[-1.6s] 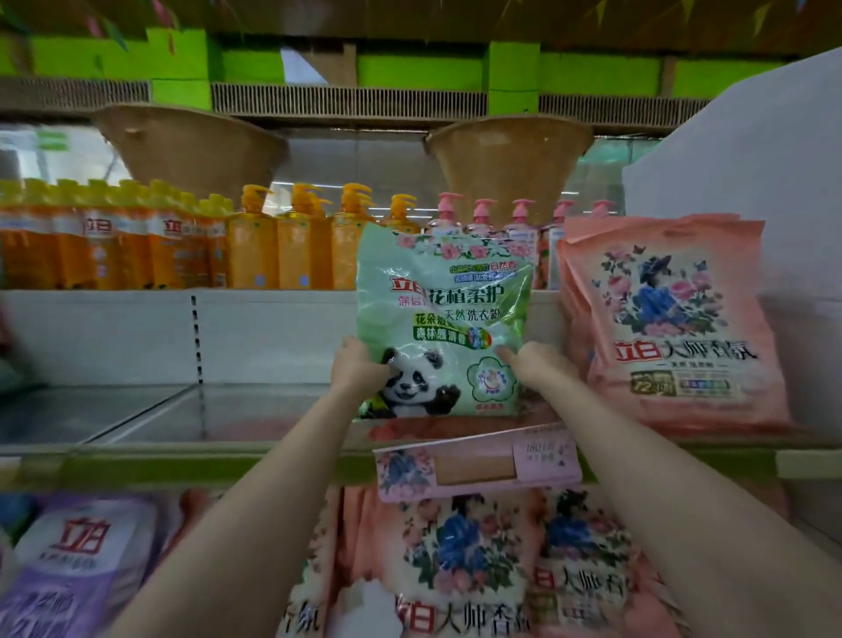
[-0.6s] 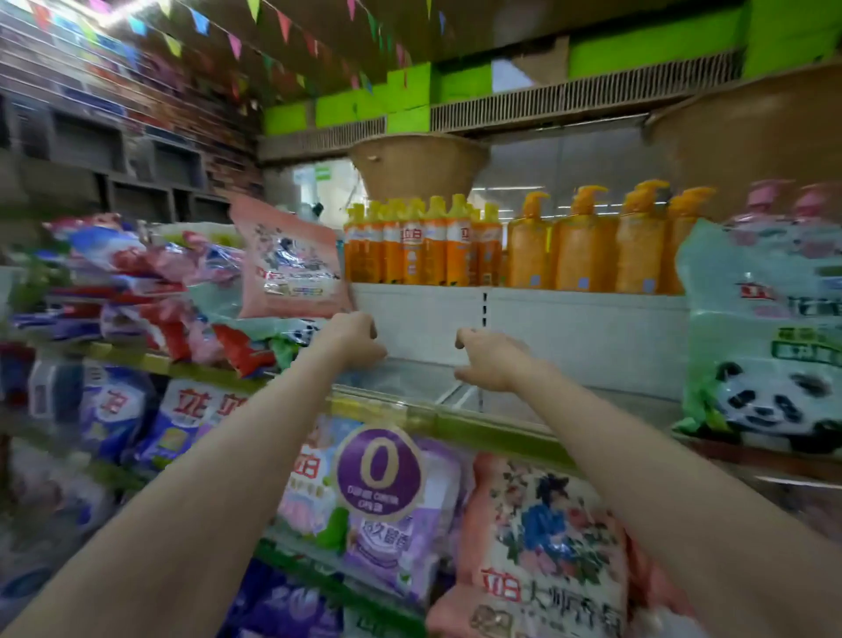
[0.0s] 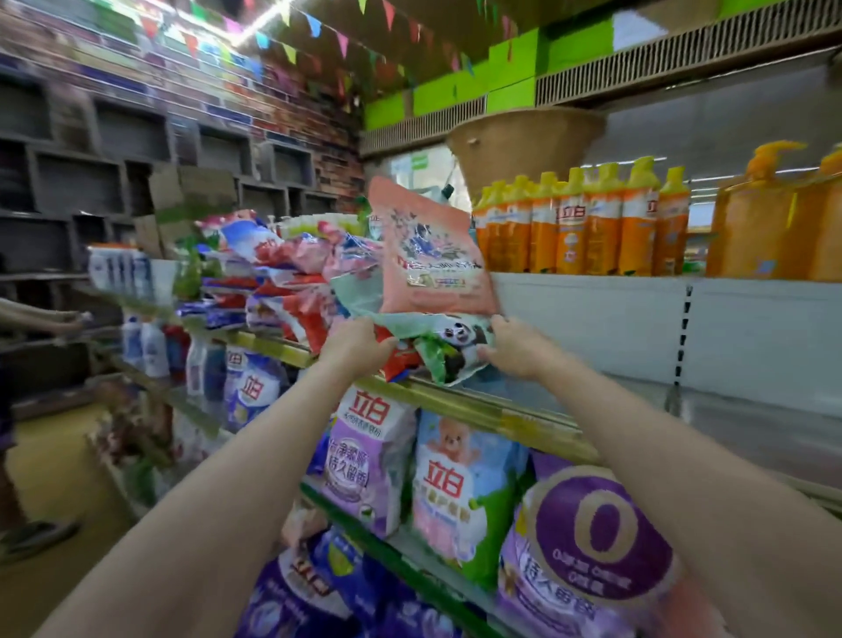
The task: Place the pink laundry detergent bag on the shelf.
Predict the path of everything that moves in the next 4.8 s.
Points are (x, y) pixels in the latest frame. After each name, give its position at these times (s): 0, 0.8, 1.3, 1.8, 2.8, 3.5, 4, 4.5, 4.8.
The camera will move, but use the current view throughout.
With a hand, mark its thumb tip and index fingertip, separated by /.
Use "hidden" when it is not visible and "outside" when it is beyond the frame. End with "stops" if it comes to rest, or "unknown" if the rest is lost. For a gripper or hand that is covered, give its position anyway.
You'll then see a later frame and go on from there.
peach-pink floral detergent bag: (432, 253) (430, 256) (455, 234) (553, 232) hidden hidden hidden hidden hidden
left hand: (395, 334)/(372, 334) (429, 283)/(403, 290) (415, 280)/(404, 273) (491, 321)/(450, 282) unknown
right hand: (475, 344)/(492, 325) (467, 293)/(475, 295) (480, 312)/(481, 310) (579, 359)/(590, 355) unknown

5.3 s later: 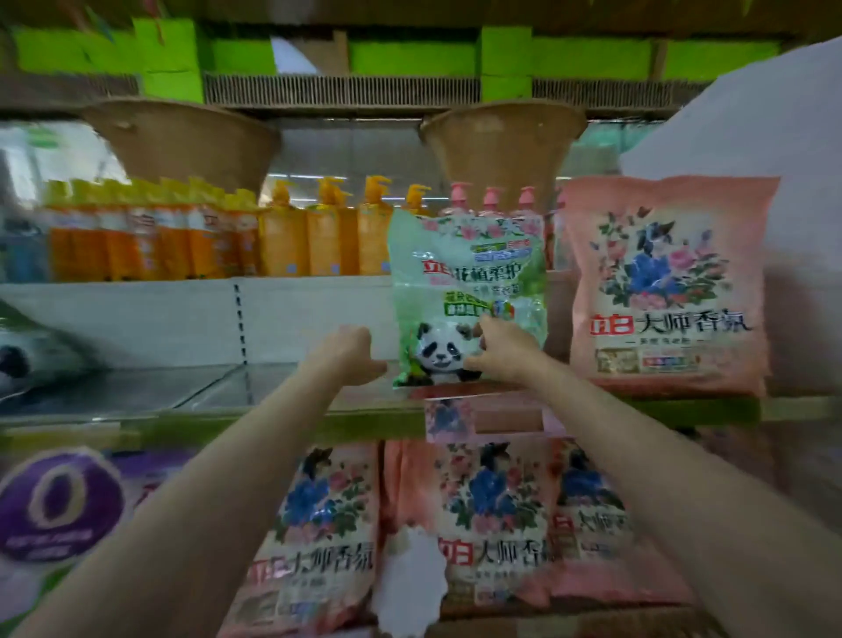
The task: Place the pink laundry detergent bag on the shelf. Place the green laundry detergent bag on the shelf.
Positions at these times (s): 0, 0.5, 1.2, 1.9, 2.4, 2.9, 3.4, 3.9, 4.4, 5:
green panda detergent bag: (33, 353) (33, 353) outside (53, 353) (221, 317) (421, 265) (460, 201) (454, 291) (444, 289) (439, 288)
pink price tag card: (493, 417) (493, 417) (493, 417) (493, 417) (493, 417) (493, 417) (493, 417) (493, 417) (503, 404) (516, 409)
left hand: (390, 361)/(367, 347) (112, 376)/(81, 380) outside outside (24, 339)/(28, 315) (317, 333)/(321, 306) (374, 288)/(376, 254) (379, 340)/(382, 322) (379, 349)/(377, 335) (377, 356)/(365, 341)
right hand: (463, 359)/(478, 338) (195, 385)/(220, 350) (48, 345)/(76, 326) (87, 308)/(128, 345) (128, 327)/(147, 336) (416, 344)/(439, 332) (477, 293)/(509, 258) (486, 353)/(496, 341) (478, 351)/(511, 321) (468, 390)/(472, 368)

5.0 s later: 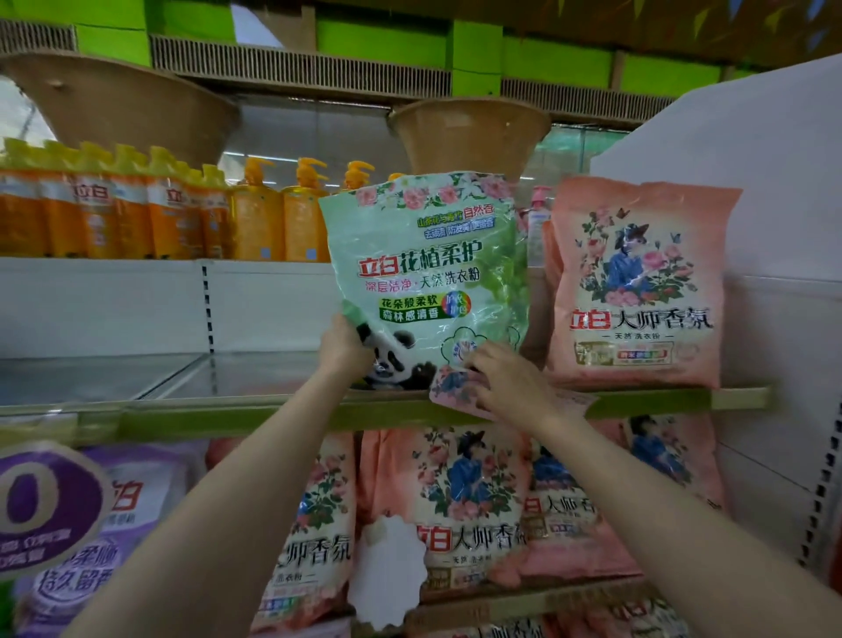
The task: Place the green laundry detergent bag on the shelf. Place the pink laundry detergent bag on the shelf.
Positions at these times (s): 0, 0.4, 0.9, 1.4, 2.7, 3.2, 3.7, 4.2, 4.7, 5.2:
pink spouted detergent bag: outside outside outside outside outside outside (65, 223) (305, 260) (312, 289) (313, 289)
pink price tag card: (507, 399) (521, 387) (478, 404) hidden hidden hidden hidden hidden hidden hidden
left hand: (364, 346)/(351, 330) (346, 362)/(322, 348) (124, 352)/(110, 335) outside outside outside outside (206, 301)/(183, 275) (200, 329)/(200, 306) (121, 342)/(122, 329)
right hand: (458, 381)/(461, 359) (415, 410)/(405, 387) (209, 371)/(210, 349) outside outside outside (16, 244)/(17, 262) (264, 292)/(282, 282) (288, 328)/(304, 318) (261, 340)/(269, 343)

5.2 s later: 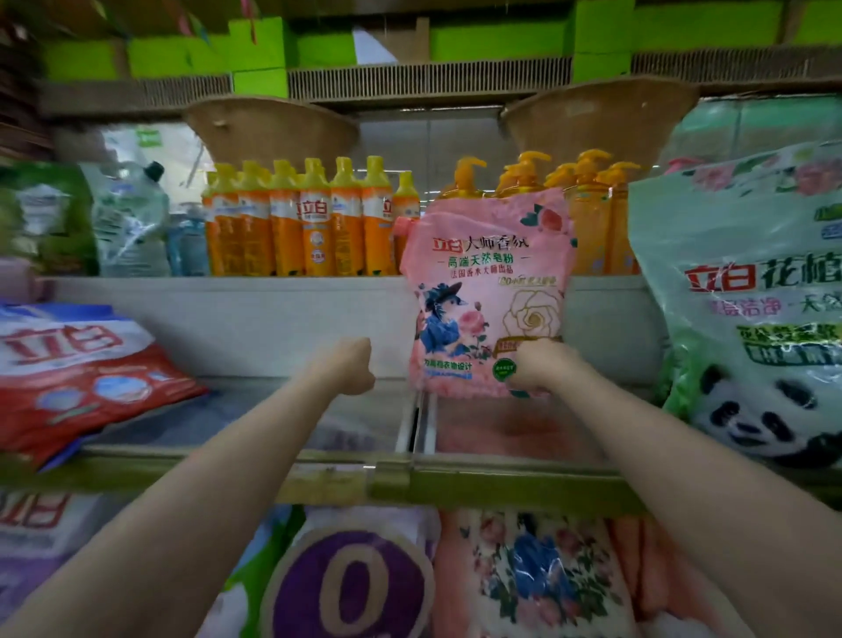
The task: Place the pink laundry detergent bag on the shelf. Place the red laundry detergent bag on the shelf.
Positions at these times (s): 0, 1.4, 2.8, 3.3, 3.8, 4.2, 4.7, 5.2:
red and blue detergent bag: (82, 375) (115, 363) (335, 318) (337, 317) (333, 307) stops
left hand: (364, 370)/(358, 355) outside (249, 362)/(227, 341) (239, 387)/(245, 370) outside outside outside outside
right hand: (511, 373)/(521, 377) (166, 363)/(194, 368) (354, 356)/(366, 350) (341, 369)/(347, 356) (116, 340)/(132, 333) (3, 289)/(29, 293) outside/(38, 268) outside/(22, 277)

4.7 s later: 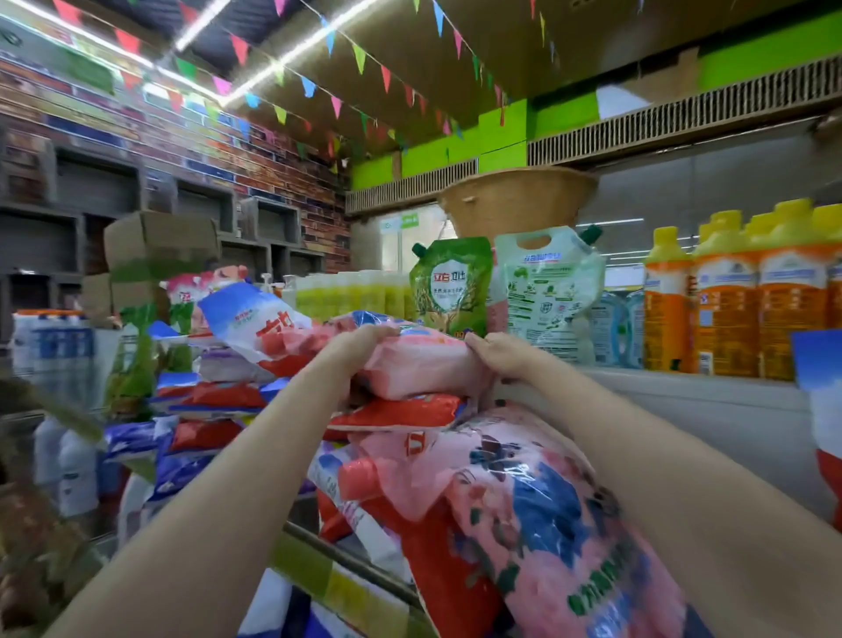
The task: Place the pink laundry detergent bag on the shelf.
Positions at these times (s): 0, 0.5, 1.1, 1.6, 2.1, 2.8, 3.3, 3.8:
pink spouted detergent bag: (414, 359) (419, 364) (500, 290) outside hidden hidden hidden hidden
left hand: (411, 328)/(386, 356) (402, 348)/(374, 360) (447, 370)/(423, 299) (735, 410)/(695, 315) outside unknown
right hand: (466, 331)/(481, 351) (464, 342)/(473, 362) (531, 372)/(531, 361) outside unknown

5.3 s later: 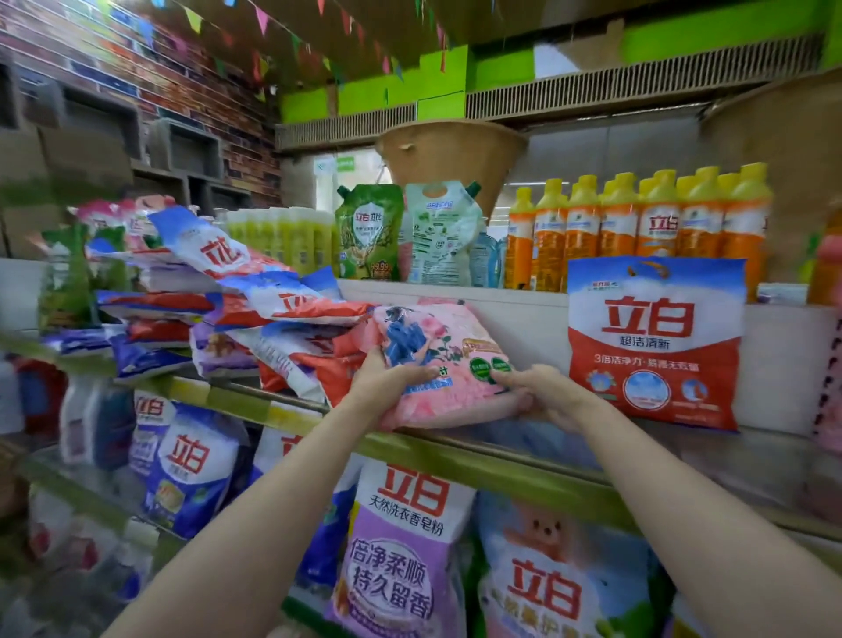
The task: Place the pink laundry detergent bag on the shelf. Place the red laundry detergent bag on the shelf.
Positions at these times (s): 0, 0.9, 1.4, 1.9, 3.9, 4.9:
pink spouted detergent bag: (441, 364) outside outside outside hidden outside
red and blue detergent bag: (292, 300) (292, 300) hidden hidden (306, 304) (629, 311)
left hand: (445, 373)/(405, 342) outside outside outside (356, 329)/(348, 331) (561, 352)/(573, 316)
right hand: (485, 379)/(488, 390) outside outside outside (437, 363)/(450, 357) (670, 364)/(665, 348)

